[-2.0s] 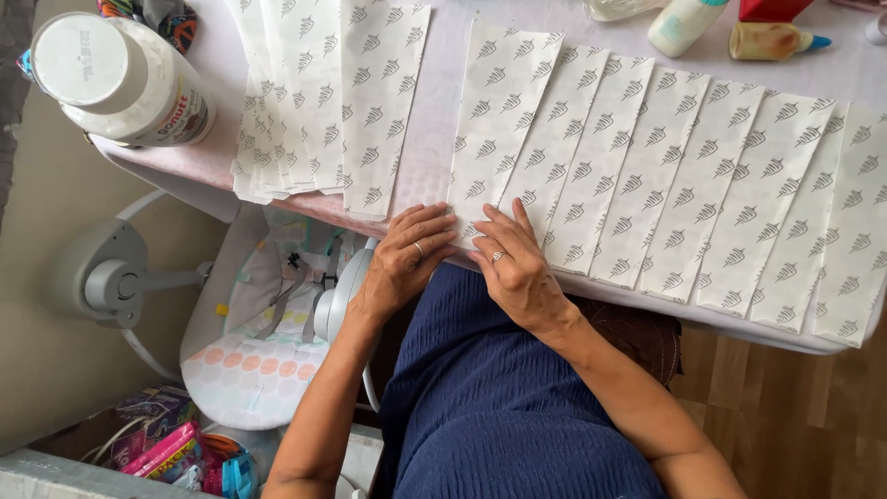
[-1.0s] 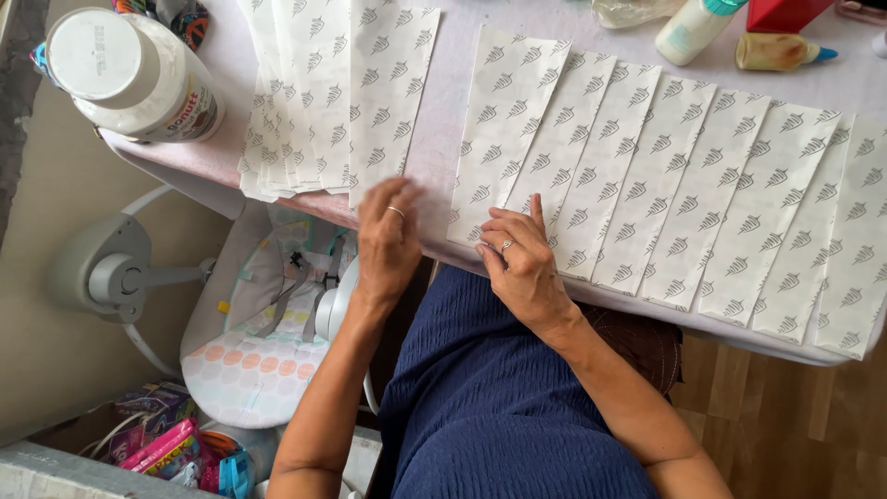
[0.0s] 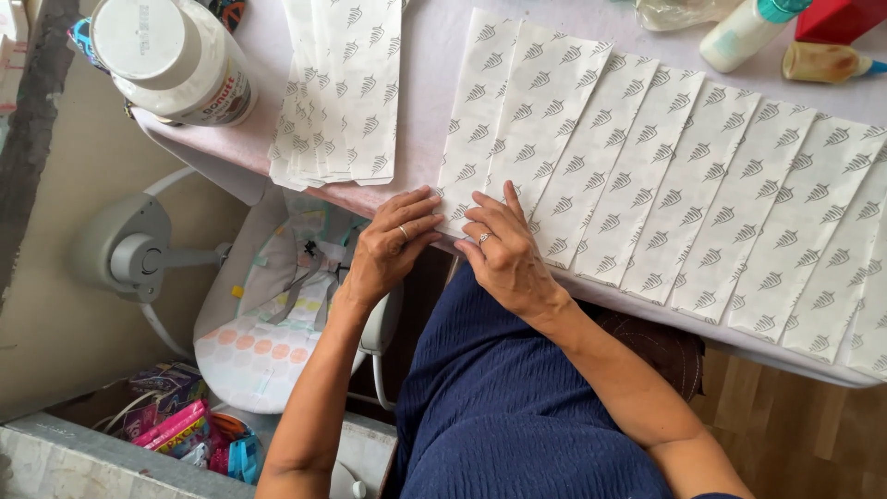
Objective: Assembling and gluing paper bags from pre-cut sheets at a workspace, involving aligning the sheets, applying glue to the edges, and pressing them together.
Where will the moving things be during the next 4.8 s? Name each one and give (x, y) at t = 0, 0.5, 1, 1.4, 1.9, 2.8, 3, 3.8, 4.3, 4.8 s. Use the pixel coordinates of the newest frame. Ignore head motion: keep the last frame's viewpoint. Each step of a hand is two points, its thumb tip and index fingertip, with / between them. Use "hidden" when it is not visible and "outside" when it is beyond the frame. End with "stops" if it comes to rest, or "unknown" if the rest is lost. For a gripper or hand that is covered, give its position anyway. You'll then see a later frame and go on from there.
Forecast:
stack of printed paper sheets: (340, 90) (340, 90) (340, 90) (340, 90) (340, 90) (340, 90) (340, 90) (340, 90) (330, 46) (307, 40)
white leaf-print paper sheet: (367, 76) (367, 76) (367, 76) (339, 61) (355, 64) (436, 97) (435, 98) (431, 103) (426, 97) (426, 97)
left hand: (443, 233)/(445, 219) (443, 214)/(439, 210) (406, 192)/(417, 186) (349, 149)/(344, 138) (364, 150)/(369, 133) (386, 201)/(388, 192) (393, 213)/(397, 195) (378, 194)/(386, 193) (361, 107)/(278, 48) (306, 98)/(305, 103)
right hand: (454, 238)/(464, 225) (457, 227)/(465, 228) (458, 226)/(463, 223) (458, 229)/(462, 224) (457, 227)/(461, 221) (426, 222)/(426, 207) (406, 217)/(412, 201) (410, 213)/(414, 208) stops

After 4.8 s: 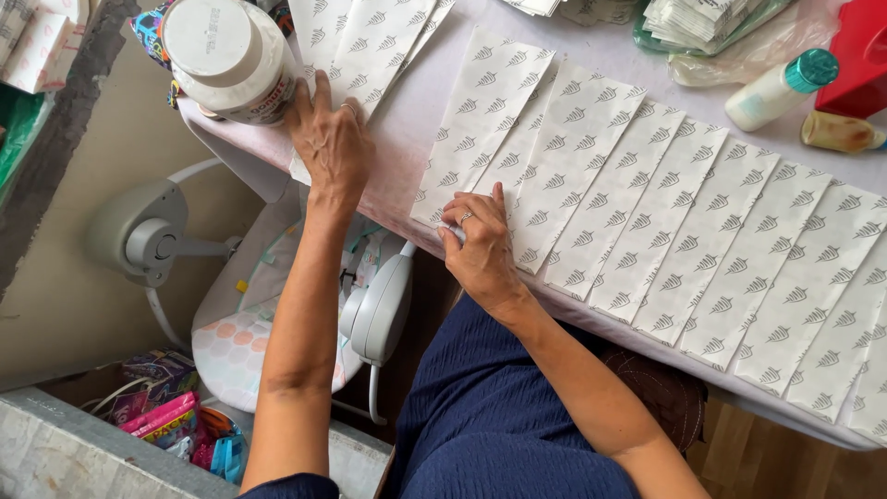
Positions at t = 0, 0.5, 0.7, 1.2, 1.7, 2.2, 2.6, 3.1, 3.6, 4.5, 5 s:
stack of printed paper sheets: (360, 58) (355, 61) (359, 60) (364, 63) (368, 60) (376, 49) (354, 70) stops
white leaf-print paper sheet: hidden (373, 47) (376, 48) (382, 42) (382, 15) (388, 9) (466, 101) (445, 111) (436, 112) stops
left hand: (353, 112)/(351, 116) (347, 118)/(342, 120) (344, 109)/(337, 106) (327, 116)/(336, 100) (308, 103)/(317, 89) (330, 56)/(354, 19) (433, 164)/(430, 146) (413, 172)/(412, 141) (389, 176)/(391, 162) (372, 196)/(375, 194) (376, 197)/(376, 186)
right hand: (442, 231)/(444, 226) (439, 231)/(445, 224) (439, 231)/(444, 224) (440, 215)/(434, 210) (375, 118)/(342, 105) (388, 122)/(344, 110) (418, 212)/(423, 185) (458, 212)/(456, 198) (425, 229)/(436, 207) (387, 212)/(395, 210) (393, 211)/(398, 205)

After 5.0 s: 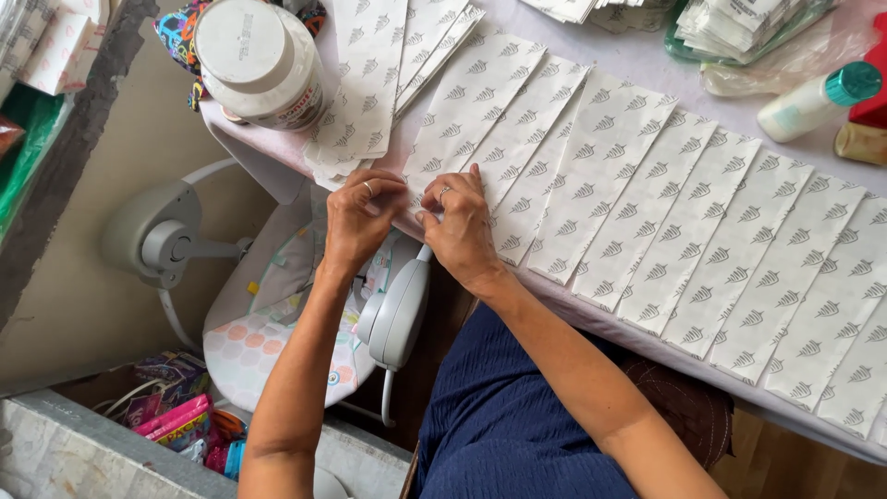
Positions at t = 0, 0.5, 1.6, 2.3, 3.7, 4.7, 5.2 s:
glue bottle with blue tip: (862, 143) (862, 143) (862, 143) (862, 143) outside outside outside
left hand: (404, 203)/(405, 193) (394, 200)/(435, 180) (412, 206)/(450, 181) (596, 230)/(637, 224) outside outside outside
right hand: (419, 217)/(424, 212) (429, 221)/(429, 205) (728, 352)/(738, 343) (786, 428)/(795, 422) outside outside outside

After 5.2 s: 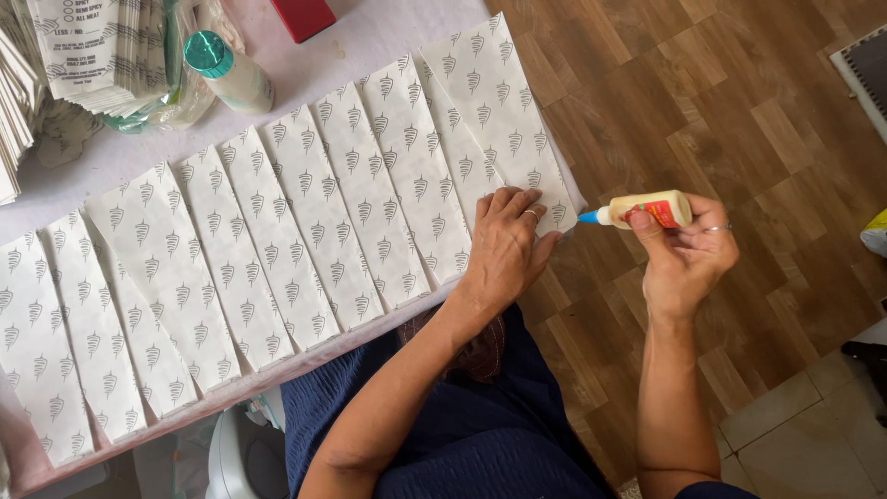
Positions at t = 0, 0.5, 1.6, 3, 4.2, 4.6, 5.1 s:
glue bottle with blue tip: (642, 212) (606, 218) (587, 228) (584, 227) (493, 256) (516, 250) (429, 282)
left hand: (556, 235)/(542, 208) (527, 219)/(541, 212) (497, 257)/(491, 242) (473, 242)/(486, 242) (438, 273)/(440, 265) (410, 273)/(431, 270) (392, 317)/(386, 293)
right hand: (632, 210)/(665, 207) (597, 221)/(631, 207) (593, 228)/(621, 213) (587, 227)/(612, 213) (489, 263)/(508, 244) (518, 252)/(538, 232) (434, 287)/(445, 265)

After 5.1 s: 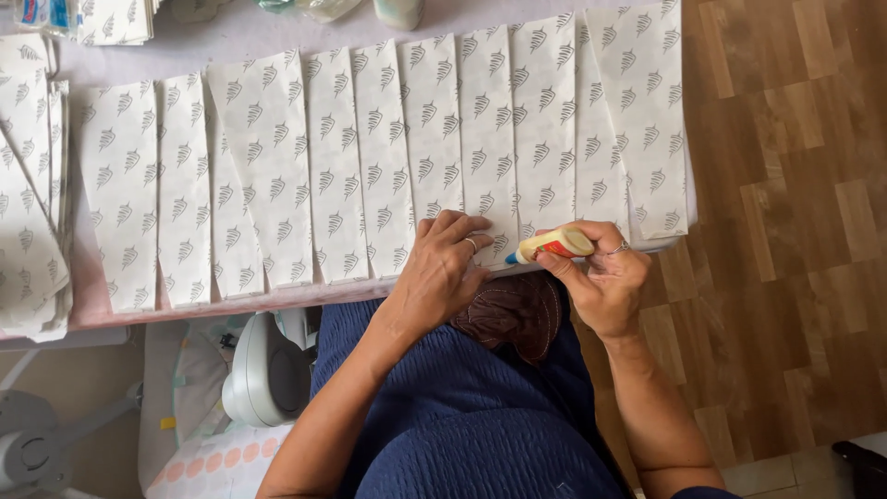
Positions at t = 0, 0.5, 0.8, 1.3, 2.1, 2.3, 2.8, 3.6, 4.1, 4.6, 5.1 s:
glue bottle with blue tip: (553, 245) (564, 242) (536, 246) (562, 242) (479, 252) (502, 248) (485, 251) (506, 256) (481, 256) (491, 244) (397, 268)
left hand: (487, 271)/(490, 245) (489, 263)/(490, 245) (477, 246)/(488, 246) (437, 244)/(452, 241) (434, 281)/(434, 258) (434, 271)/(435, 256) (411, 259)/(434, 261) (432, 271)/(427, 260) (407, 261)/(427, 261) (378, 271)/(374, 265) (372, 296)/(371, 269)
right hand: (548, 253)/(568, 235) (555, 249)/(574, 231) (535, 251)/(552, 233) (556, 248)/(581, 231) (472, 260)/(485, 239) (492, 257)/(509, 235) (479, 258)/(493, 238) (501, 262)/(522, 242) (479, 263)/(499, 243) (485, 249)/(511, 228) (391, 273)/(399, 252)

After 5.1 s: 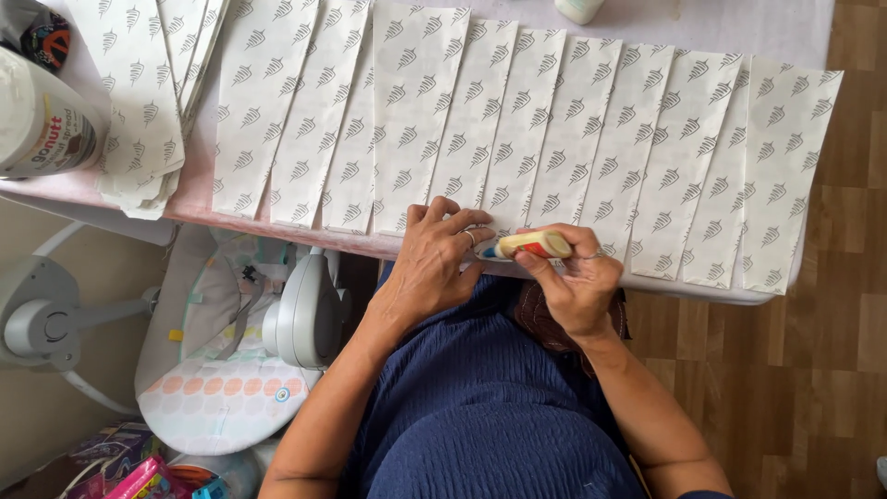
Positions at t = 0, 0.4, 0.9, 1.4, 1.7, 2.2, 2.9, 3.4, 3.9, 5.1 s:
glue bottle with blue tip: (531, 245) (573, 248) (533, 246) (567, 242) (497, 235) (487, 234) (494, 235) (442, 224) (399, 220) (397, 213)
left hand: (481, 266)/(491, 240) (484, 254)/(491, 236) (470, 241)/(490, 241) (437, 224)/(443, 220) (429, 250)/(431, 230) (425, 249)/(429, 229) (410, 232)/(429, 230) (378, 234)/(377, 223) (369, 247)/(374, 224) (322, 225)/(319, 216)
right hand: (520, 249)/(539, 231) (560, 252)/(584, 235) (526, 252)/(545, 233) (564, 247)/(590, 231) (486, 242)/(508, 223) (478, 239)/(493, 222) (478, 239)/(497, 223) (428, 231)/(450, 211) (390, 228)/(407, 209) (384, 219)/(403, 199)

